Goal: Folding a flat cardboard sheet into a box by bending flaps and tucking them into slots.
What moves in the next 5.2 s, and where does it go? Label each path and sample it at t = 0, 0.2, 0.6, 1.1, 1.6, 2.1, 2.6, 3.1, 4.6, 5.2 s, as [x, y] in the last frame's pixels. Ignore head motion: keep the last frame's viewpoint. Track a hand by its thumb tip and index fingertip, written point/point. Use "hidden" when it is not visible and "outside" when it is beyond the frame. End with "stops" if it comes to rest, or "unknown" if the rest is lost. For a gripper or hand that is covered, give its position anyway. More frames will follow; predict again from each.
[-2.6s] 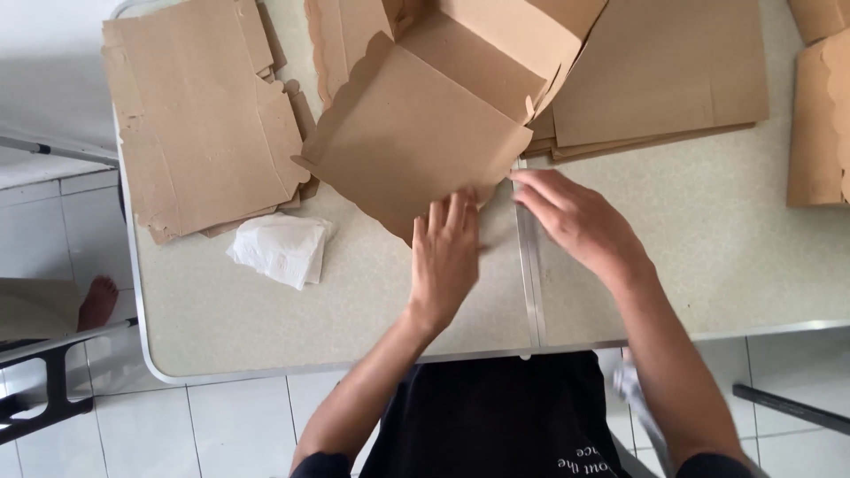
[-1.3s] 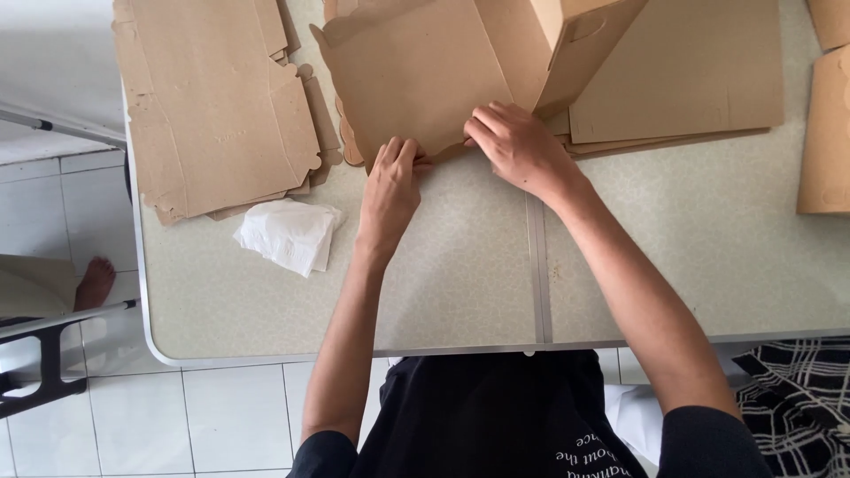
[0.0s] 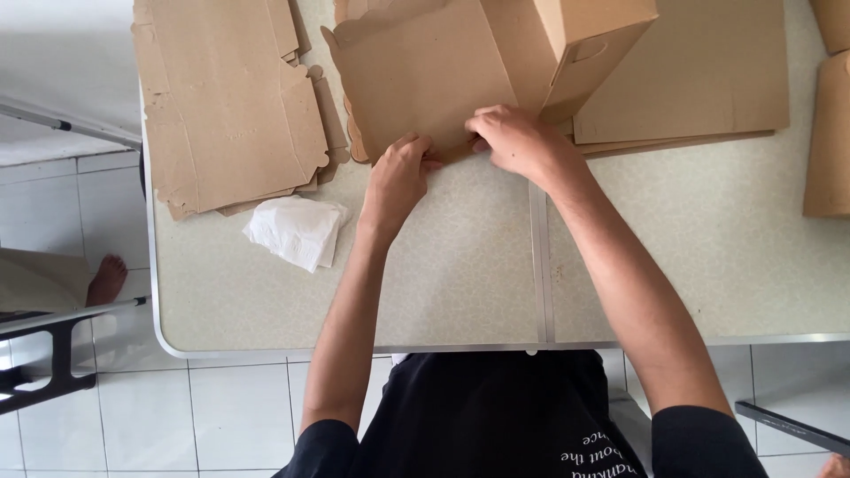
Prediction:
brown cardboard box with scalloped lid: [478, 66] [478, 70] [482, 69] [481, 72] [513, 90] [532, 88] [540, 72] [541, 70] [514, 75] [504, 76]
left hand: [440, 162]/[426, 167] [431, 164]/[431, 164] [388, 174]/[404, 178] [404, 173]/[412, 171] [487, 185]/[490, 163] [433, 156]/[424, 149] [475, 169]/[488, 159] [513, 146]/[513, 149] [481, 155]/[489, 157] [492, 162]/[493, 146]
right hand: [497, 148]/[484, 146] [490, 152]/[485, 147] [538, 128]/[512, 137] [517, 140]/[513, 145] [580, 155]/[562, 154] [512, 176]/[512, 157] [494, 209]/[503, 175] [588, 194]/[585, 179] [580, 170]/[592, 162] [581, 168]/[596, 167]

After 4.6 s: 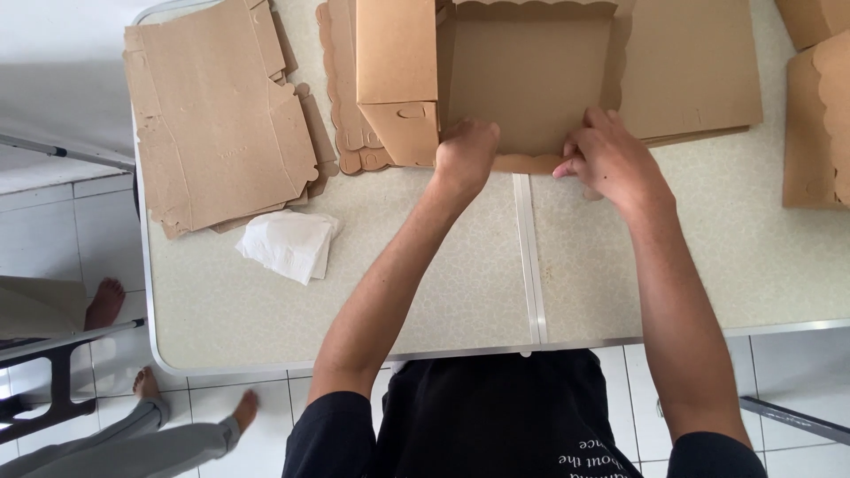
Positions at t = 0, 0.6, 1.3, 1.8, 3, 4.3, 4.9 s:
brown cardboard box with scalloped lid: [491, 82] [482, 83] [492, 84] [489, 85] [485, 85] [485, 84] [473, 90]
left hand: [465, 161]/[473, 163] [475, 167]/[476, 151] [464, 159]/[480, 154] [501, 167]/[506, 160] [505, 195]/[520, 158] [503, 196]/[519, 165] [461, 178]/[486, 176]
right hand: [560, 170]/[571, 163] [559, 169]/[575, 167] [553, 172]/[571, 145] [547, 168]/[532, 163] [516, 197]/[530, 153] [554, 198]/[555, 161] [595, 122]/[625, 83]

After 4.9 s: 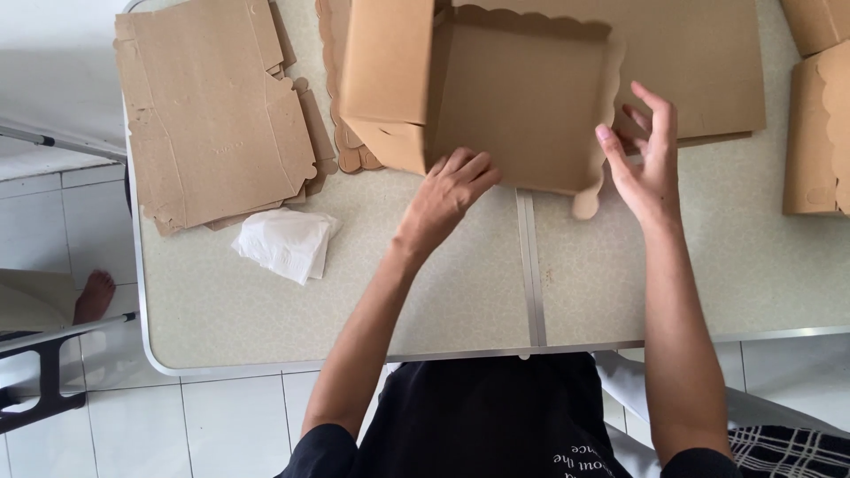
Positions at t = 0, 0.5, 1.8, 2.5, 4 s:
brown cardboard box with scalloped lid: [478, 93] [409, 89] [470, 98] stops
left hand: [464, 181]/[489, 180] [350, 135]/[348, 134] [505, 194]/[495, 193] [499, 229]/[504, 187] [540, 254]/[503, 202]
right hand: [601, 129]/[633, 90] [551, 160]/[547, 117] [539, 151]/[532, 156] [510, 145]/[504, 127] [518, 184]/[506, 156]

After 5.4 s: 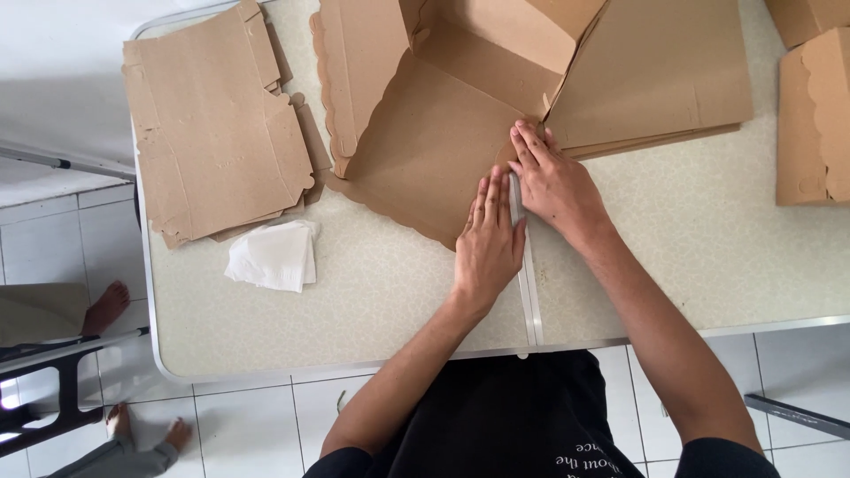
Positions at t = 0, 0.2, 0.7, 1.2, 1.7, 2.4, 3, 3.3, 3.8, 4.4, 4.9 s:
brown cardboard box with scalloped lid: [462, 100] [461, 97] [459, 100] [460, 101] [460, 104] [470, 105] [479, 104] [482, 109] [430, 140] [414, 134] [411, 136]
left hand: [523, 218]/[505, 176] [519, 214]/[502, 175] [527, 219]/[501, 177] [524, 244]/[485, 208] [466, 244]/[472, 207] [434, 210]/[420, 220] [394, 203]/[412, 193] [440, 241]/[451, 241] [538, 265]/[527, 257] [539, 80]/[538, 81] [544, 111]/[567, 92]
right hand: [512, 164]/[515, 131] [506, 169]/[514, 132] [506, 167]/[514, 127] [501, 171]/[515, 127] [497, 176]/[515, 124] [516, 250]/[515, 221] [607, 199]/[563, 193] [631, 185]/[591, 181] [559, 139]/[603, 84] [563, 116]/[584, 84] [568, 119]/[570, 106]

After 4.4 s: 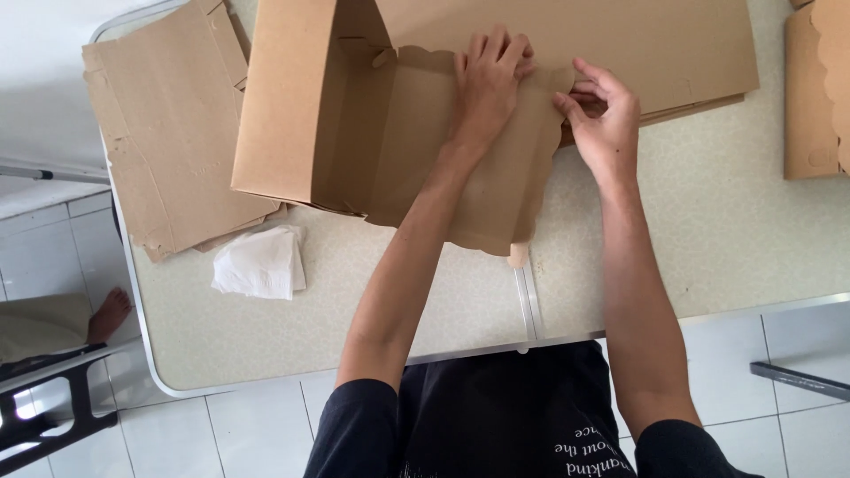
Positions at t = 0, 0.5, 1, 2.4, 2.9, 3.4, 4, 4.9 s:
left hand: [525, 59]/[524, 61] [532, 93]/[556, 70] [527, 93]/[542, 106] [533, 97]/[546, 76] [505, 255]/[500, 254] [515, 246]/[507, 241] [528, 202]/[525, 196] [496, 230]/[489, 228]
right hand: [553, 97]/[574, 61] [559, 100]/[561, 86] [562, 117]/[553, 104] [525, 292]/[513, 243] [526, 243]/[524, 244] [533, 215]/[539, 213] [548, 211]/[560, 181] [533, 220]/[541, 208]

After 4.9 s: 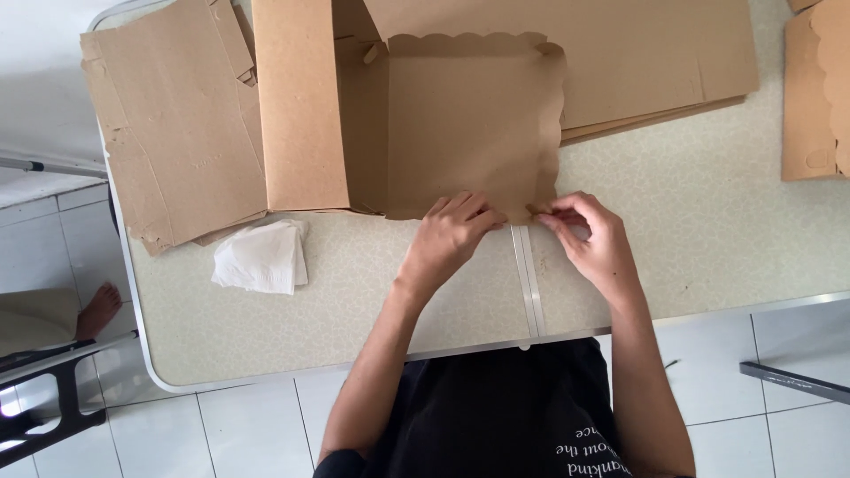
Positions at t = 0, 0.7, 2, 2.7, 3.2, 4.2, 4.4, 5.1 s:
brown cardboard box with scalloped lid: [401, 113] [401, 112] [391, 163] [379, 169] [376, 167] [363, 167] [362, 171] [361, 176]
left hand: [501, 226]/[494, 224] [509, 205]/[508, 208] [558, 174]/[555, 179] [558, 162]/[550, 173] [546, 160]/[542, 165] [541, 171]/[536, 167] stops
right hand: [538, 217]/[546, 206] [542, 216]/[538, 213] [554, 177]/[558, 181] [561, 180]/[560, 191] [552, 183]/[549, 188] [541, 185]/[537, 185] [540, 182]/[539, 186] [547, 181]/[541, 183]

